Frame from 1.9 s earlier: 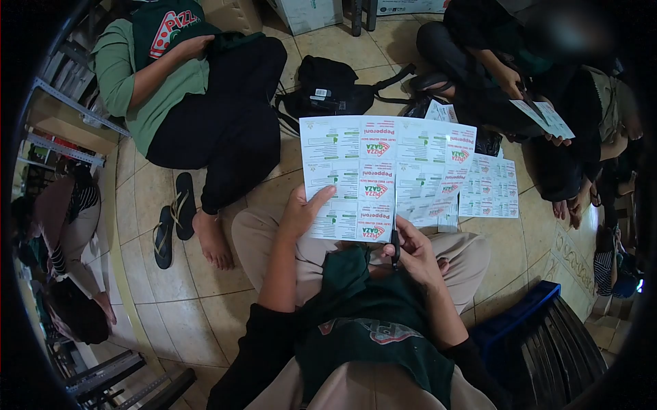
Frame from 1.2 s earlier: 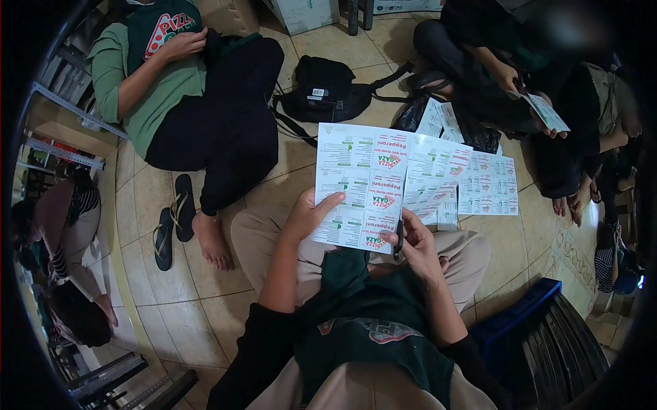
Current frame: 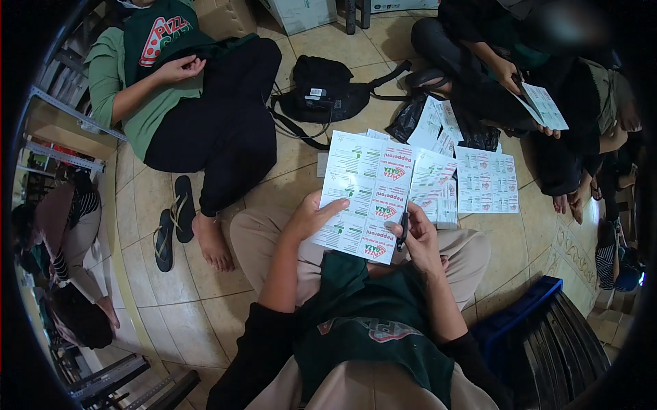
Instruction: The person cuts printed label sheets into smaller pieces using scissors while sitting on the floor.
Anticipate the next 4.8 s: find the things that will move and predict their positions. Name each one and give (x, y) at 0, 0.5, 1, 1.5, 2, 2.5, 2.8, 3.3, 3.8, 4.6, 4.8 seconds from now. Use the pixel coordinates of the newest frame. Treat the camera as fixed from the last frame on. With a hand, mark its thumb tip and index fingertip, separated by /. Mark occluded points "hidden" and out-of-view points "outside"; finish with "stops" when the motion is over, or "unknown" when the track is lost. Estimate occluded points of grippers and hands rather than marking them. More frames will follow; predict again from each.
black-handled scissors: (404, 223) (408, 221) (413, 216) (455, 196) (430, 185) (433, 189) (433, 187) (434, 229) (396, 248) (391, 245) (391, 245)
printed pizza label sheet: (364, 197) (368, 201) (372, 206) (318, 216) (306, 284) (298, 273) stops
printed pizza label sheet: (431, 187) (429, 186) (427, 185) (405, 184) (405, 184) (405, 184) (405, 181) (408, 144) (370, 170) (366, 175) (369, 175)
right hand: (392, 228)/(398, 202) (396, 223)/(402, 200) (403, 217)/(407, 197) (445, 202)/(449, 185) (431, 197)/(439, 176) (432, 200)/(438, 181) (434, 197)/(439, 181) (428, 243)/(428, 221) (389, 280)/(382, 243) (383, 274)/(379, 238) (383, 273)/(380, 238)

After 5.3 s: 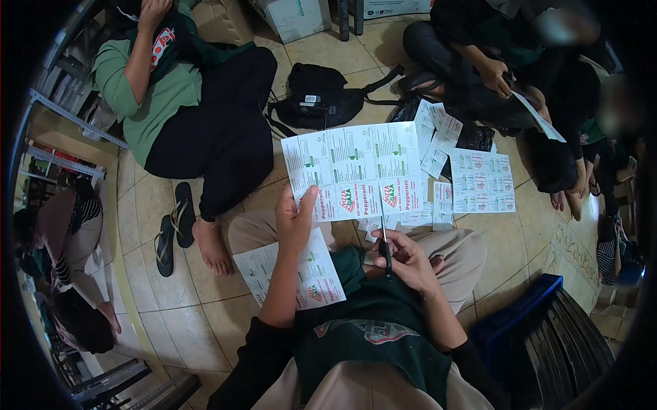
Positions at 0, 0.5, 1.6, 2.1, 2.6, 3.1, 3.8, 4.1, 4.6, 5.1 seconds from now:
black-handled scissors: (384, 244) (387, 238) (392, 240) (397, 241) (398, 240) (405, 233) (405, 228) (378, 255) (370, 244) hidden
printed pizza label sheet: (353, 171) (353, 175) (365, 184) (367, 191) (362, 193) (368, 200) (370, 201) (346, 176) (347, 175) (354, 179)
left hand: (313, 189)/(312, 179) (319, 192)/(319, 182) (330, 198)/(331, 186) (336, 203)/(338, 190) (340, 205)/(341, 192) (348, 209)/(351, 197) (349, 209)/(351, 198) (334, 193)/(334, 184) (335, 192)/(338, 184) (342, 195)/(347, 192)
right hand: (377, 262)/(375, 234) (378, 256)/(378, 229) (384, 254)/(385, 222) (385, 247)/(388, 218) (388, 243)/(391, 217) (396, 234)/(398, 211) (397, 227)/(398, 210) (377, 264)/(372, 243) (370, 268)/(362, 243) unknown

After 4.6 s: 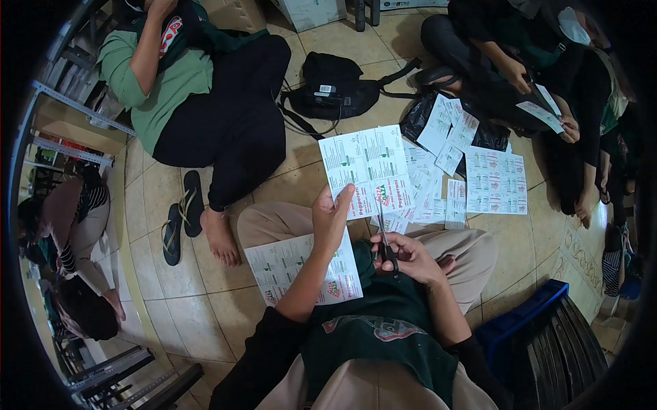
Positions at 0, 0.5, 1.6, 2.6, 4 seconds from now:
black-handled scissors: (384, 242) hidden (390, 240) (391, 239) (402, 245)
printed pizza label sheet: (366, 172) (373, 176) (380, 181) (380, 186) (375, 212)
left hand: (350, 187)/(353, 179) (357, 191)/(363, 187) (364, 195)/(369, 191) (368, 198)/(373, 194) (369, 197)/(373, 193)

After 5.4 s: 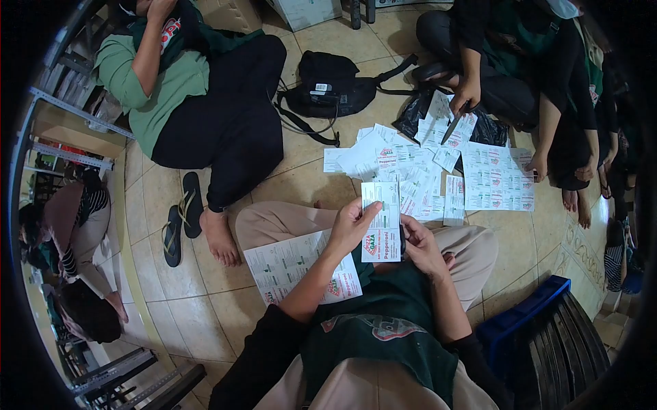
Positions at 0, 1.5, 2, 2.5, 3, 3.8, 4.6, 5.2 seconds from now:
black-handled scissors: (401, 234) (357, 251) (361, 228) (398, 206) (393, 253) (393, 241) (395, 246) (398, 245)
printed pizza label sheet: (302, 269) (302, 269) (322, 228) (333, 200) (332, 161) (350, 172) (349, 172) (362, 181)
left hand: (379, 204)/(383, 204) (333, 170)/(328, 157) (268, 195)/(274, 193) (294, 211)/(301, 199) (291, 178)/(298, 178) (313, 181)/(317, 181) (311, 182)/(315, 183) (324, 188)/(327, 190)
right hand: (395, 240)/(393, 216) (363, 254)/(347, 243) (360, 252)/(351, 213) (395, 225)/(386, 189) (394, 275)/(385, 241) (391, 273)/(378, 237) (389, 267)/(381, 236) (392, 262)/(386, 232)

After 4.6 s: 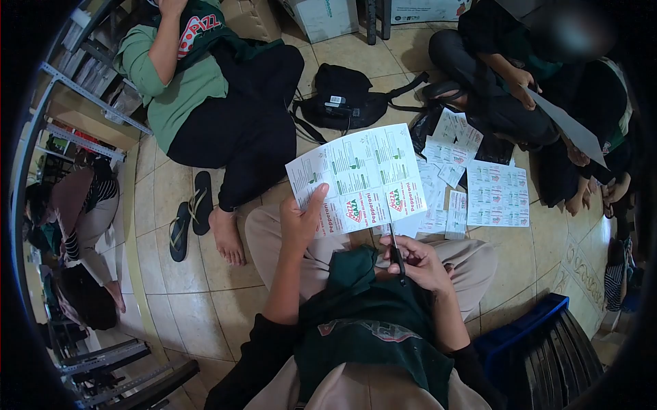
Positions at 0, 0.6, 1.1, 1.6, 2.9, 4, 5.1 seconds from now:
black-handled scissors: (395, 251) (399, 250) (399, 248) (402, 246) (415, 248) stops
printed pizza label sheet: (357, 180) (368, 190) (369, 193) (368, 192) (369, 214) stops
left hand: (322, 186)/(325, 187) (333, 193)/(335, 195) (337, 199)/(337, 200) (338, 196)/(340, 197) (358, 212)/(360, 209) (361, 215)/(361, 210) (363, 217)/(364, 213)
right hand: (389, 270)/(384, 241) (392, 266)/(388, 238) (394, 263)/(390, 242) (402, 265)/(403, 237) (406, 261)/(402, 231) (404, 250)/(403, 228) (404, 254)/(407, 224)

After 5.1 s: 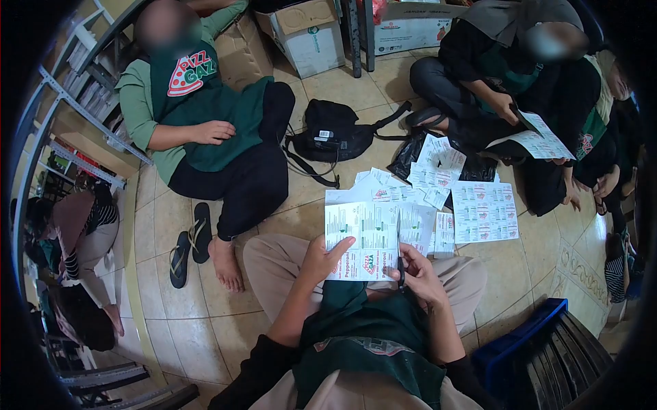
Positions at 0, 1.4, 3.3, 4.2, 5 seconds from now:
black-handled scissors: (400, 265) (398, 258) (369, 278) stops
printed pizza label sheet: (362, 241) (364, 245) hidden (358, 222) (356, 223)
right hand: (390, 273)/(392, 246) (389, 264)/(391, 246) (366, 296)/(360, 274) (368, 293)/(363, 271) (368, 289)/(372, 255)

